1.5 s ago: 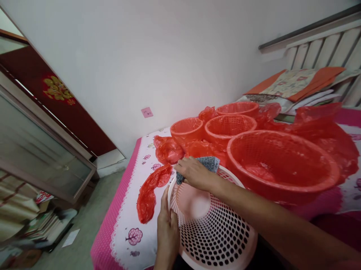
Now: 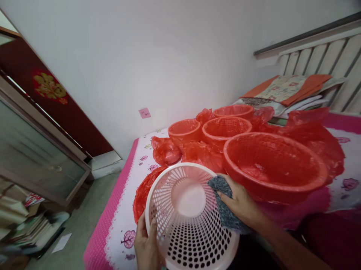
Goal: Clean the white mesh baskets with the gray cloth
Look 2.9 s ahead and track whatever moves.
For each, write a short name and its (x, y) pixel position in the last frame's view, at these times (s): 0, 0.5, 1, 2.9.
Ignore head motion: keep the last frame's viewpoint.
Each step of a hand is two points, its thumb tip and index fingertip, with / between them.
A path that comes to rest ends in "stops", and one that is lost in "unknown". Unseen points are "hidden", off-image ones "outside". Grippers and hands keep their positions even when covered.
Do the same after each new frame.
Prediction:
white mesh basket: (192, 216) (194, 222) (186, 215) (177, 188)
gray cloth: (227, 204) (196, 186) (215, 193) (210, 228)
left hand: (153, 214)/(150, 205) (168, 198)/(170, 187) (154, 199)/(152, 195) (153, 188)/(152, 184)
right hand: (219, 191)/(212, 176) (201, 185)/(183, 175) (209, 185)/(207, 174) (206, 214)/(203, 206)

